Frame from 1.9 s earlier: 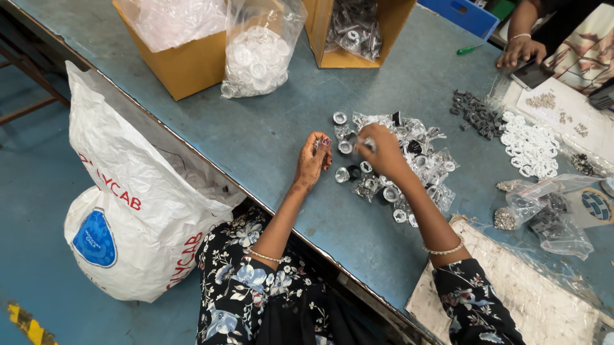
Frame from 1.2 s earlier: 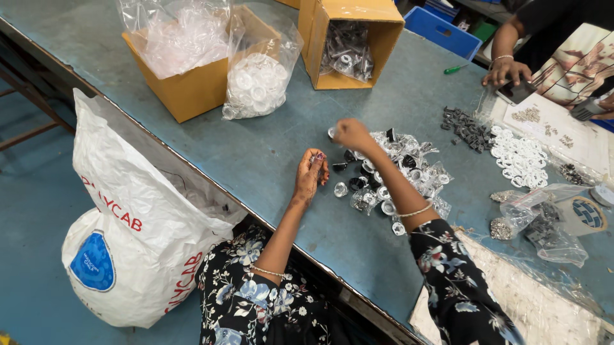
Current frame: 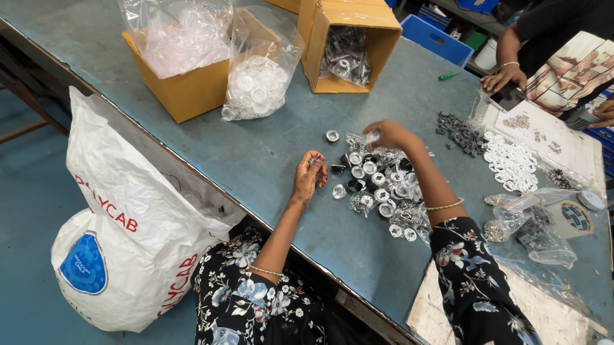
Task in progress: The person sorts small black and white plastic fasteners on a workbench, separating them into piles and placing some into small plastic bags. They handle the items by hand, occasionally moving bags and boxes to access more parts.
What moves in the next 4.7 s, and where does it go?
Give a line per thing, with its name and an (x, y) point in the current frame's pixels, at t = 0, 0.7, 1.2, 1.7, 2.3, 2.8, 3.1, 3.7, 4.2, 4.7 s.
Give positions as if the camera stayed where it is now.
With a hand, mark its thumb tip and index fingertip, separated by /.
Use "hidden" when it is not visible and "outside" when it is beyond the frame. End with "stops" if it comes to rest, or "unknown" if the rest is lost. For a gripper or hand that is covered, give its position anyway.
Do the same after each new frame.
bunch of small clear screw packets: (315, 163) (315, 162) (316, 163) (316, 165) (398, 215) (545, 291) (530, 307) stops
small clear screw packet: hidden hidden hidden hidden hidden (397, 189) (397, 189) (369, 189) (380, 180) (374, 180)
small clear screw packet: hidden hidden hidden hidden hidden hidden (415, 207) (416, 199) (477, 251) outside
left hand: (320, 157)/(323, 160) (320, 157)/(323, 160) (320, 159)/(323, 161) (319, 156)/(324, 159) (375, 191)/(394, 187) (393, 194)/(386, 180) (348, 182)/(340, 169) (360, 200)/(365, 192) (357, 185)/(355, 182) (352, 186)/(351, 184)
right hand: (370, 145)/(366, 134) (360, 150)/(357, 134) (362, 132)/(365, 118) (358, 133)/(360, 131) (386, 216)/(384, 203) (529, 281)/(555, 270) (483, 308)/(528, 269) (420, 204)/(419, 196) (477, 242)/(473, 243) outside

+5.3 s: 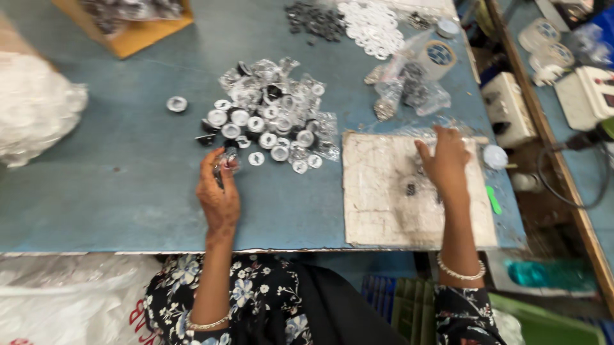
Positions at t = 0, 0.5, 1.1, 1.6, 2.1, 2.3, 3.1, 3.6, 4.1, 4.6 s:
small clear screw packet: (225, 166) (241, 177) hidden hidden hidden hidden hidden hidden hidden hidden
handful of clear screw packets: hidden (325, 152) (327, 130) (315, 122) (341, 109) (342, 107) (340, 107) (332, 109) (309, 126) (341, 173)
left hand: (225, 162)/(222, 151) (256, 166)/(249, 158) (296, 162)/(288, 160) (273, 113)/(264, 115) (280, 117)/(273, 115) (273, 99)/(265, 101) (303, 103)/(304, 100) (299, 77)/(297, 83) (289, 117)/(297, 116) (318, 148)/(338, 139)
right hand: (412, 148)/(429, 131) (321, 160)/(332, 149) (318, 135)/(327, 130) (305, 128)/(309, 110) (344, 92)/(341, 97) (334, 105)/(331, 88) (331, 111)/(330, 103) (327, 114)/(328, 106) (333, 99)/(332, 103) (330, 178)/(335, 154)

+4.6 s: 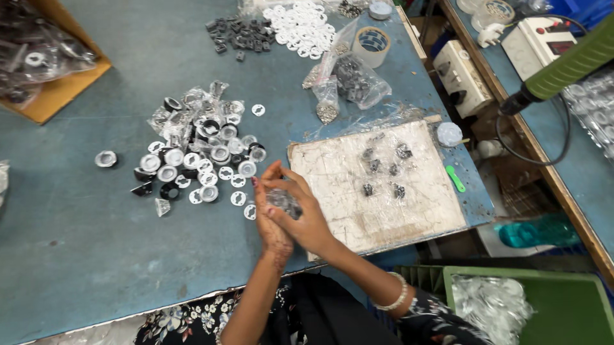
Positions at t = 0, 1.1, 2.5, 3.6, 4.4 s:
handful of clear screw packets: (282, 202) (373, 176) hidden hidden hidden
bundle of clear screw packets: hidden hidden (240, 103) (212, 70) (221, 108)
left hand: (254, 180)/(276, 164) (182, 203)/(196, 187) (163, 201)/(151, 197) stops
right hand: (269, 211)/(270, 185) (362, 176)/(374, 147) (243, 114)/(237, 99) (203, 79)/(214, 69) (213, 117)/(222, 106)

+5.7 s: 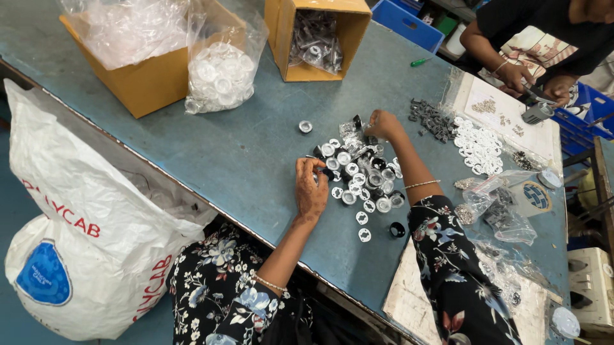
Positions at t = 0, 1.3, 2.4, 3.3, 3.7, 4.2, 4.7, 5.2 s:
bundle of clear screw packets: (370, 128) (360, 125) (357, 134) (341, 88) (363, 109) (402, 147) (478, 258) (485, 268)
right hand: (368, 133)/(373, 126) (352, 127)/(359, 123) (352, 138)/(353, 130) (333, 89)/(339, 87) (331, 109)/(332, 108) (399, 143)/(402, 144) (471, 259)/(476, 257) (482, 238)/(499, 233)

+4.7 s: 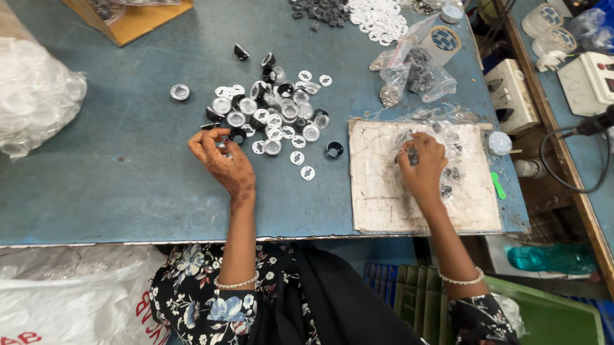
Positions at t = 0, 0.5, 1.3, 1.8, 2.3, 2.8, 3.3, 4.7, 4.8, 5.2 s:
bundle of clear screw packets: (408, 150) (420, 163) stops
pile of caps and white washers: (273, 113) (273, 113) (273, 113) (273, 113) (273, 113) (273, 113) (266, 115) (226, 118) (220, 119) (231, 119)
left hand: (228, 143)/(226, 131) (230, 141)/(220, 131) (240, 142)/(229, 131) (258, 197)/(261, 188) (299, 245)/(304, 231) (261, 248)/(260, 227) (232, 265)/(232, 234) (242, 159)/(217, 133) (228, 158)/(209, 134) (216, 164)/(201, 140)
right hand: (404, 151)/(407, 147) (404, 132)/(417, 119) (287, 84)/(289, 83) (437, 132)/(436, 122) (400, 173)/(414, 150) (325, 171)/(337, 138) (285, 131)/(284, 108) (246, 153)/(244, 119) (239, 147)/(234, 116) (302, 90)/(304, 76)

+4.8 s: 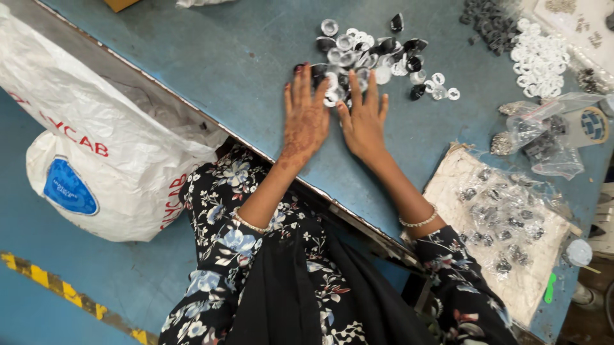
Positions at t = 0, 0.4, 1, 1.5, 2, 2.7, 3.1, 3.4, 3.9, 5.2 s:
handful of black plastic caps: hidden hidden (352, 113) (373, 108) (412, 94) (390, 96) (404, 108) (393, 107) (417, 97) (432, 83)
left hand: (326, 108)/(326, 77) (315, 106)/(317, 78) (309, 99)/(304, 75) (285, 75)/(283, 67) (307, 82)/(303, 70) (312, 97)/(304, 93) (341, 68)/(338, 69) (393, 86)/(388, 79) (416, 43)/(419, 23) (429, 60)/(440, 50)
right hand: (342, 103)/(356, 74) (430, 85)/(441, 72) (348, 119)/(349, 110) (365, 108)/(362, 99) (401, 93)/(399, 85) (394, 91)/(389, 80) (403, 89)/(394, 87) (409, 83)/(386, 79) (441, 82)/(425, 70) (460, 66)/(441, 53)

